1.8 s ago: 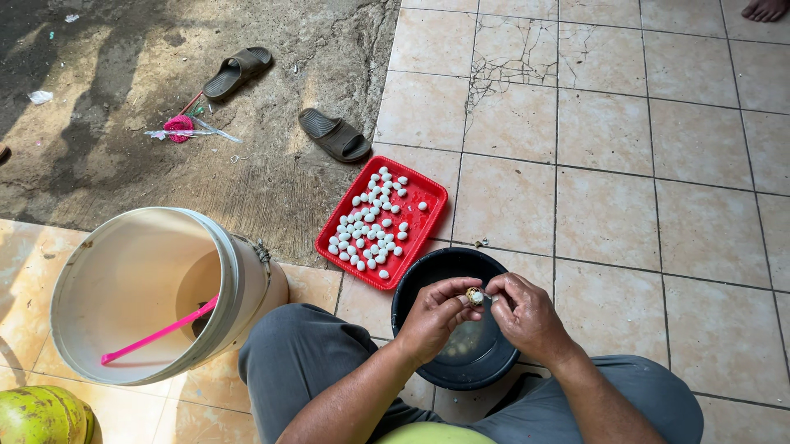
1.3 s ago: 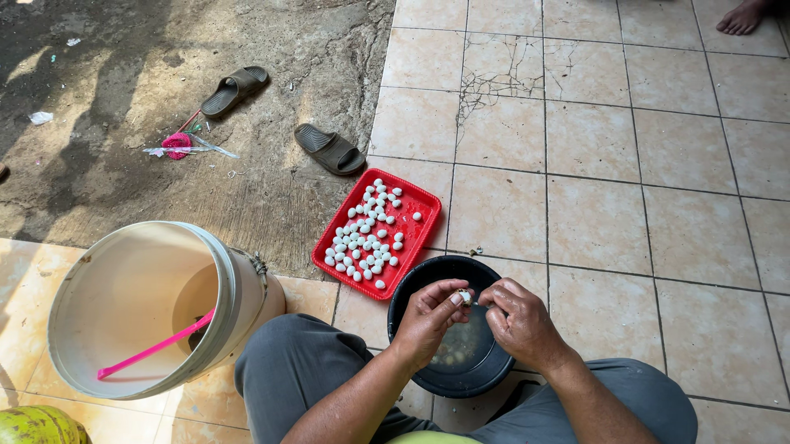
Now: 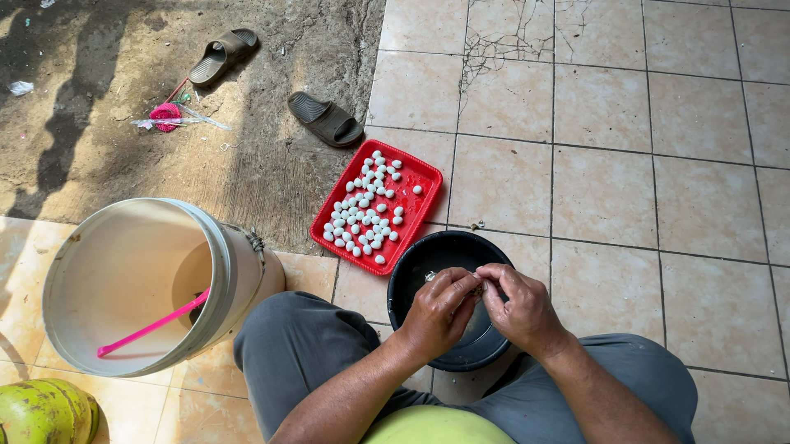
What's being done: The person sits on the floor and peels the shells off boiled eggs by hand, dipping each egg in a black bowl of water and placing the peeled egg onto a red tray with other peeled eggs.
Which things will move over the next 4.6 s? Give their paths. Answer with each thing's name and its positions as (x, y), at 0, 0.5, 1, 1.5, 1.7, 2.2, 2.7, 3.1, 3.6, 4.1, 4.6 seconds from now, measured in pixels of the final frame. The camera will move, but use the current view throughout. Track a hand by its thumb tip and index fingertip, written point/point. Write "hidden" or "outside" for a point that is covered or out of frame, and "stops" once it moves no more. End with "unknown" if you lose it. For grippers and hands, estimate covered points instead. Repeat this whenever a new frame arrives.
small boiled quail egg: (478, 285) (480, 287) (476, 281) (472, 281) (469, 280) (474, 284) (472, 277) (460, 279) stops
left hand: (473, 298)/(478, 278) (471, 298)/(480, 278) (469, 289)/(472, 269) (475, 287)/(470, 272) (474, 290)/(473, 276) (474, 283)/(481, 281) (460, 276)/(469, 268) (449, 272)/(464, 268) (447, 273)/(462, 273) (469, 287)/(473, 269) (470, 292)/(470, 265)
right hand: (484, 284)/(482, 267) (486, 287)/(482, 267) (482, 283)/(485, 271) (483, 286)/(481, 267) (482, 290)/(479, 272) (491, 285)/(489, 277) (487, 282)/(485, 274) (483, 289)/(479, 285) (465, 296)/(466, 288) (475, 284)/(474, 270) (474, 287)/(474, 270)

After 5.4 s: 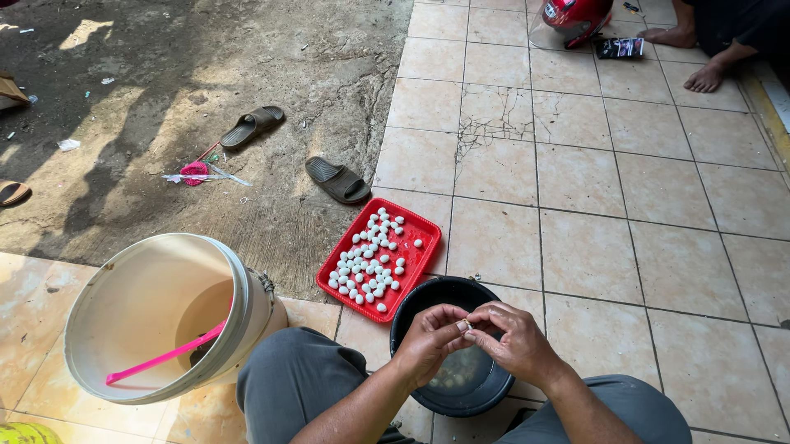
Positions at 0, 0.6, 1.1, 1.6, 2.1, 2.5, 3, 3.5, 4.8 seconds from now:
left hand: (464, 322)/(467, 318) (469, 330)/(463, 324) (473, 328)/(466, 323) (467, 326)/(467, 318) (460, 323)/(463, 315) (461, 323)/(464, 315) (449, 314)/(456, 305) (456, 331)/(453, 321) (464, 325)/(466, 300)
right hand: (470, 335)/(468, 323) (480, 336)/(468, 318) (478, 334)/(472, 317) (489, 321)/(482, 313) (475, 324)/(472, 317) (475, 325)/(475, 305) (605, 366)/(663, 287) (464, 337)/(460, 323) (486, 305)/(486, 299)

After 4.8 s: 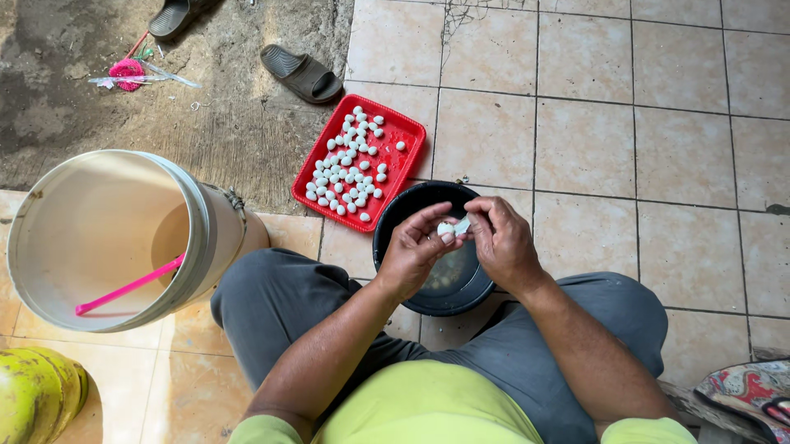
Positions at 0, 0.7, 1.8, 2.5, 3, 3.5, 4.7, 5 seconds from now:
small boiled quail egg: (446, 229) (411, 213) hidden hidden hidden hidden hidden hidden
left hand: (448, 235)/(450, 209) (418, 207)/(422, 194) (391, 103)/(383, 92) (430, 261)/(429, 259) (452, 269)/(455, 252) (469, 269)/(471, 252) (443, 220)/(441, 207) (457, 229)/(458, 214)
right hand: (471, 214)/(471, 207) (454, 213)/(455, 208) (422, 235)/(420, 232) (423, 264)/(416, 261) (385, 276)/(383, 246) (413, 247)/(385, 240) (414, 254)/(414, 237) (471, 215)/(465, 213)

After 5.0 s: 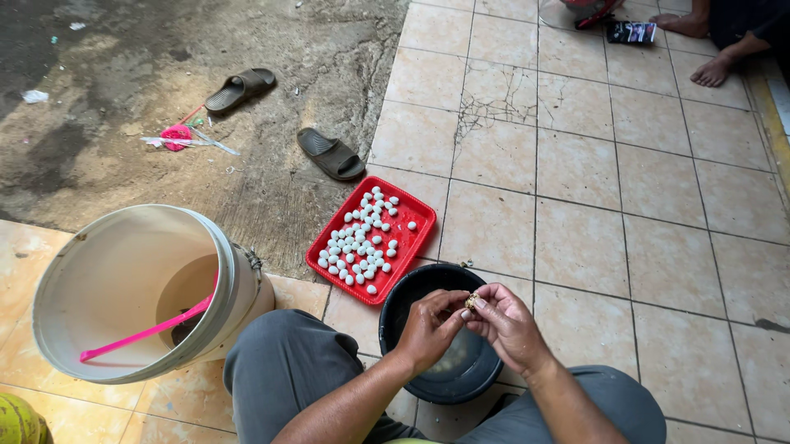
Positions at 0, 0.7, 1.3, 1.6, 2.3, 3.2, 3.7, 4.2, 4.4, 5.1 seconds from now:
small boiled quail egg: (472, 301) (450, 298) (449, 299) (447, 299) (454, 303) (457, 309) (457, 309) (449, 304) stops
left hand: (465, 310)/(466, 295) (449, 306)/(448, 294) (444, 305)/(448, 294) (442, 305)/(448, 294) (454, 316)/(456, 296) (452, 318)/(458, 302) (453, 318)/(459, 302) (445, 310)/(455, 295) (451, 314)/(457, 297) (444, 308)/(454, 293)
right hand: (478, 297)/(473, 294) (465, 298)/(460, 297) (461, 298)/(448, 296) (456, 300)/(446, 303) (464, 307)/(466, 297) (467, 309)/(468, 297) (468, 309)/(470, 301) (483, 303)/(471, 295) (465, 310)/(465, 300) (473, 303)/(474, 298)

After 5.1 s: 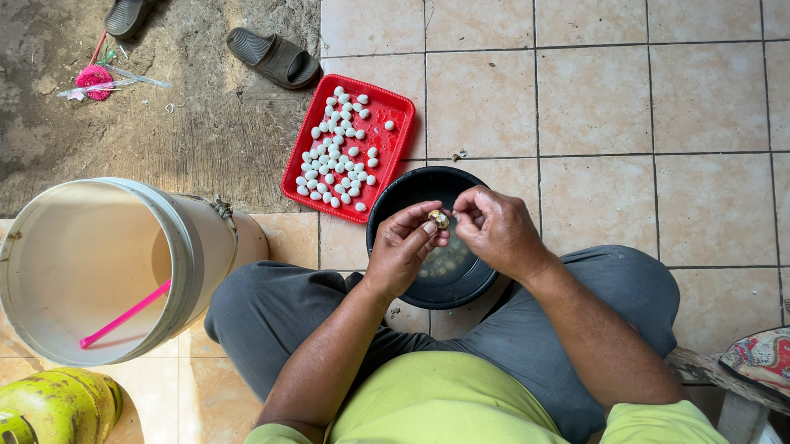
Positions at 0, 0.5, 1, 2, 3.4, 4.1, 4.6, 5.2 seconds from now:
left hand: (431, 225)/(439, 205) (440, 232)/(444, 212) (425, 217)/(432, 199) (434, 221)/(441, 205) (435, 223)/(446, 208) (431, 219)/(434, 206) (435, 223)/(440, 210) (447, 236)/(442, 206)

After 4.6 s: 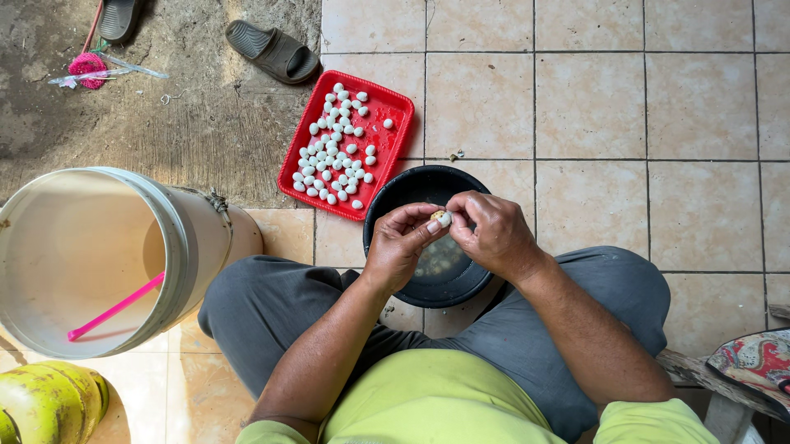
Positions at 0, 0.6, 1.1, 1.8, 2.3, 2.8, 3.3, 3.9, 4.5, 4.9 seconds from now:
left hand: (433, 221)/(438, 209) (445, 235)/(440, 204) (447, 236)/(444, 214) (442, 225)/(438, 202) (441, 230)/(439, 211) (438, 223)/(441, 200) (442, 227)/(442, 202) (446, 230)/(450, 207) (426, 213)/(433, 200) (434, 220)/(435, 209)
right hand: (454, 215)/(455, 208) (454, 222)/(454, 212) (451, 224)/(450, 215) (457, 212)/(453, 206) (449, 219)/(449, 211) (451, 217)/(452, 211) (451, 222)/(449, 209) (455, 213)/(453, 207) (472, 201)/(461, 195) (444, 224)/(440, 213)

